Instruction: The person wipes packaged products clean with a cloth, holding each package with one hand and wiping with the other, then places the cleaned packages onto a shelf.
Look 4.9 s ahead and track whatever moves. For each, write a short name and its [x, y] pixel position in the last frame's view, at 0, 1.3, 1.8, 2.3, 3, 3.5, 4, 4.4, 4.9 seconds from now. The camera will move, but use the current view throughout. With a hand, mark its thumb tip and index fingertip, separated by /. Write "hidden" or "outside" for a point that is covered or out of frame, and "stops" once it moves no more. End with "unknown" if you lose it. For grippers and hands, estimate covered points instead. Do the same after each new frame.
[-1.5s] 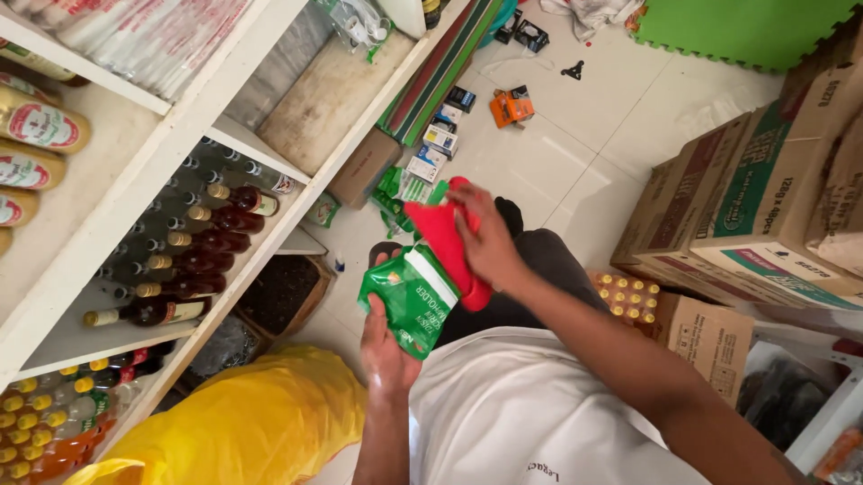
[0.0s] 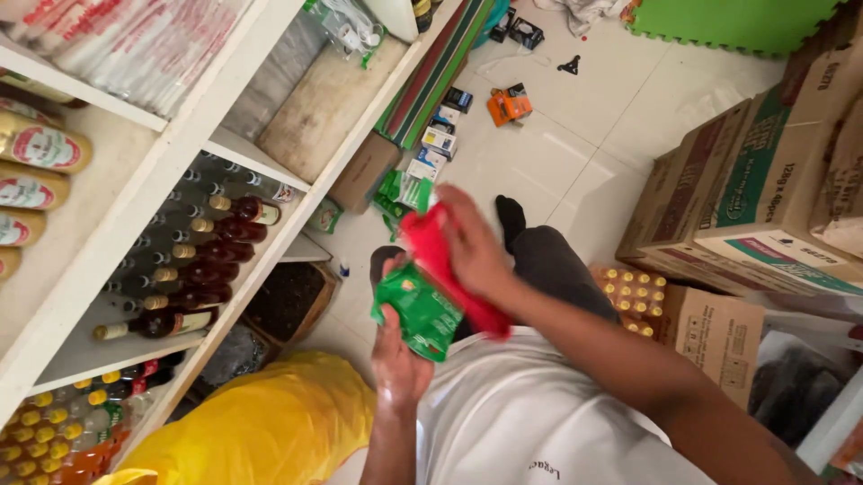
red cloth: [442, 263] [485, 240] [490, 264] [457, 286] [475, 271] [487, 223] [447, 213] [399, 271] [408, 267]
green lampholder package: [419, 307] [411, 273] [398, 272] [397, 317] [412, 314] [414, 276] [415, 280] [427, 242] [425, 244]
left hand: [382, 307]/[393, 263] [372, 301]/[374, 275] [348, 285]/[348, 270] [328, 311]/[406, 306] [361, 294]/[383, 276] [365, 289]/[381, 269] [376, 287]/[395, 273] [366, 288]/[384, 274] [366, 287]/[385, 270]
right hand: [445, 224]/[443, 192] [484, 191]/[479, 204] [476, 261]/[471, 235] [488, 328]/[475, 308] [515, 321]/[490, 314] [481, 239]/[478, 218] [439, 236]/[435, 203] [419, 328]/[395, 278] [418, 332]/[404, 279]

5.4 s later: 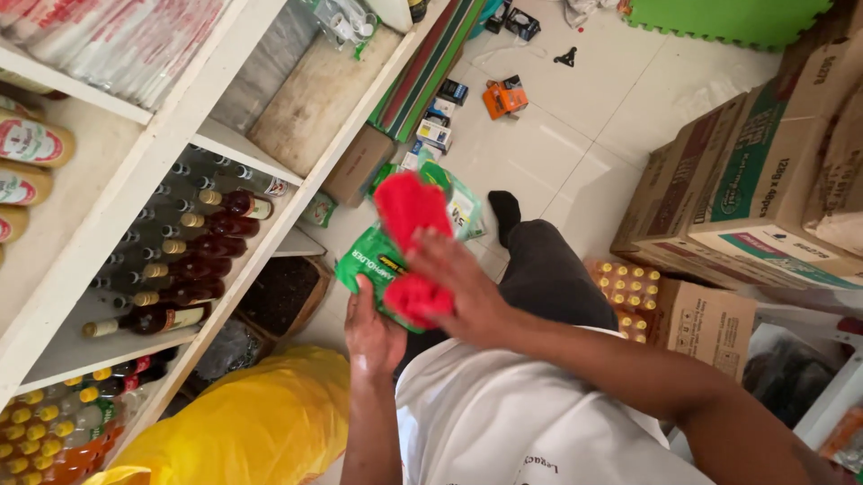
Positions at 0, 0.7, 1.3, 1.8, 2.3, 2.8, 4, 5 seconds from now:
red cloth: [415, 242] [432, 210] [414, 232] [456, 251] [472, 289] [495, 253] [533, 211] [540, 207]
green lampholder package: [405, 249] [383, 264] [385, 275] [398, 271] [398, 265] [353, 147] [361, 16] [348, 22]
left hand: [359, 278]/[380, 257] [347, 290]/[371, 259] [361, 291]/[378, 267] [362, 290]/[374, 271] [391, 244]/[394, 245] [375, 65]/[362, 77] outside outside
right hand: [425, 305]/[413, 253] [430, 261]/[425, 219] [417, 277]/[407, 237] [454, 267]/[450, 229] [477, 282]/[488, 273] [496, 233]/[492, 235] [537, 200]/[534, 214] [542, 195]/[539, 207]

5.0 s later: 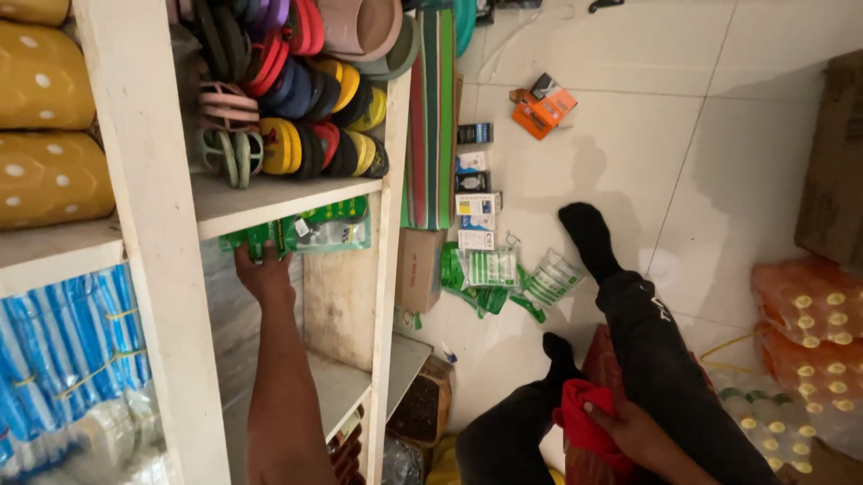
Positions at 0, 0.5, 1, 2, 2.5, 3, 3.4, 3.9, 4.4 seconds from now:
red cloth: [591, 418] [599, 415] [591, 404] hidden hidden [567, 362] [687, 389] outside outside
green lampholder package: [307, 234] outside stops
white package with green stripes: [485, 267] [485, 267] [485, 267] [485, 267] [455, 205] [485, 252] [615, 331] [634, 396] [582, 394]
left hand: [271, 243]/[255, 237] [294, 256]/[268, 262] [334, 249]/[329, 245] [460, 240]/[442, 235] [446, 207]/[433, 208] [478, 261]/[472, 260] [572, 387]/[572, 373] outside outside
right hand: [588, 408]/[591, 401] [597, 405]/[605, 388] [590, 396]/[590, 388] unknown

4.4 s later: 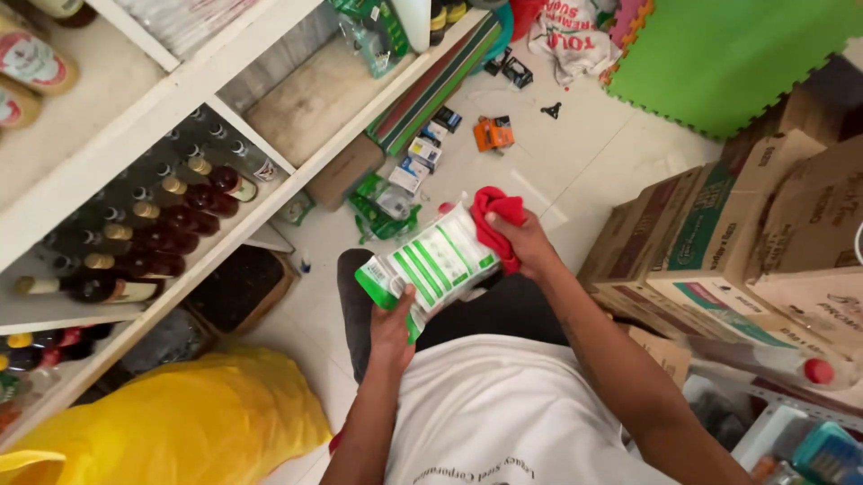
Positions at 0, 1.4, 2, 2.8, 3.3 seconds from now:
red cloth: [496, 224] [435, 264] [402, 306] [406, 273] [404, 282]
white package with green stripes: [434, 267] [358, 286] [335, 295] [387, 309] [382, 297]
left hand: [413, 292]/[404, 271] [350, 323]/[365, 271] [329, 284]/[371, 248] [390, 281]/[418, 262] [433, 292]/[445, 273]
right hand: [493, 218]/[490, 212] [426, 262]/[421, 252] [421, 336]/[401, 291] [402, 275]/[380, 252] [406, 293]/[375, 275]

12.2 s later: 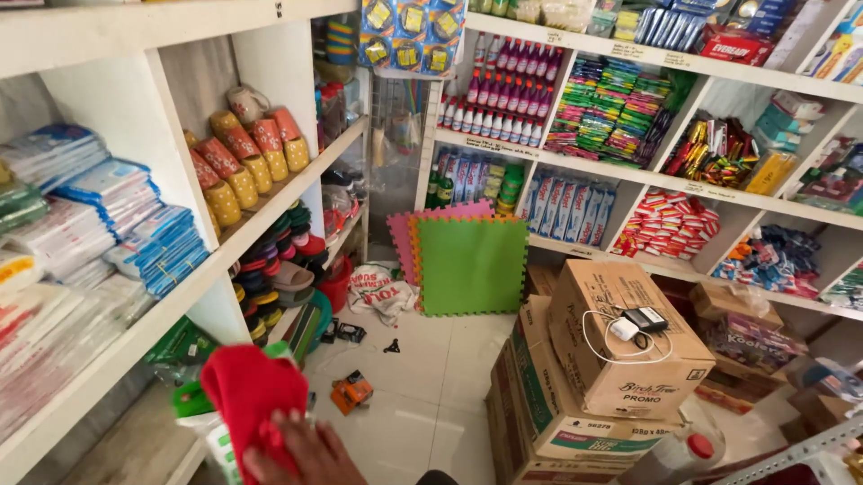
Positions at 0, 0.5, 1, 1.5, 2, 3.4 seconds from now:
red cloth: [256, 401] [250, 452] [295, 453] [298, 445] [377, 368] [298, 466]
white package with green stripes: hidden hidden [299, 396] [281, 414] [290, 430] [293, 396]
right hand: [271, 472]/[263, 440] outside/[279, 468] outside/[294, 476] outside/[301, 483] [402, 337]/[392, 316] [282, 476]/[296, 395]

